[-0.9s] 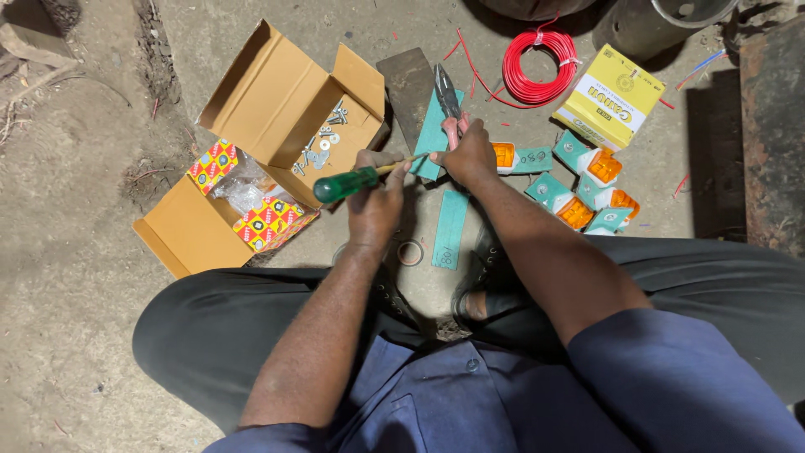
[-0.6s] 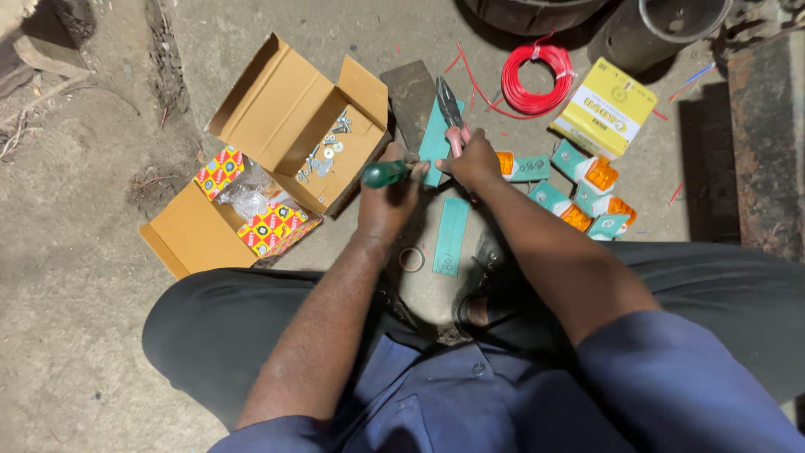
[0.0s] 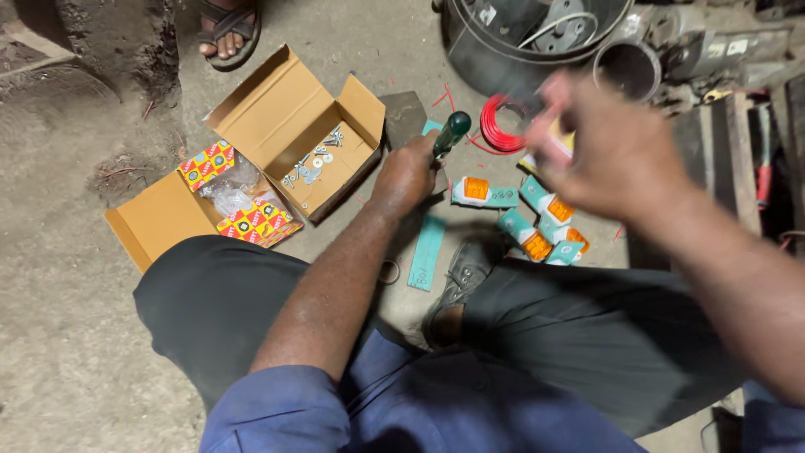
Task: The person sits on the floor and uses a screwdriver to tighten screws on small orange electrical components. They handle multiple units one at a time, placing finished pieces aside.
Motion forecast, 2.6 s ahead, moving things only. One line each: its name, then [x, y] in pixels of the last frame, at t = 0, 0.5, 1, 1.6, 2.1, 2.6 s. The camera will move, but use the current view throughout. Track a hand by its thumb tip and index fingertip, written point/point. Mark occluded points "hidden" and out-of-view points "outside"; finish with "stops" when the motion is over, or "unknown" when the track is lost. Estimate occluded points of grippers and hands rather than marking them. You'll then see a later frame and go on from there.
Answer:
green-handled screwdriver: [447, 140] [462, 134] [468, 130] [466, 128] [439, 134] [308, 182]
pliers with pink handles: [538, 116] [548, 120] [556, 97] [582, 102] [446, 140] [445, 144]
left hand: [433, 161]/[442, 137] [436, 162]/[454, 138] [443, 158]/[459, 134] [436, 161]/[455, 136] [433, 159]/[445, 137] [333, 167]/[327, 167]
right hand: [539, 152]/[557, 99] [556, 160]/[558, 117] [585, 153]/[602, 111] [550, 139]/[559, 89] [433, 172]/[459, 145] [418, 174]/[453, 155]

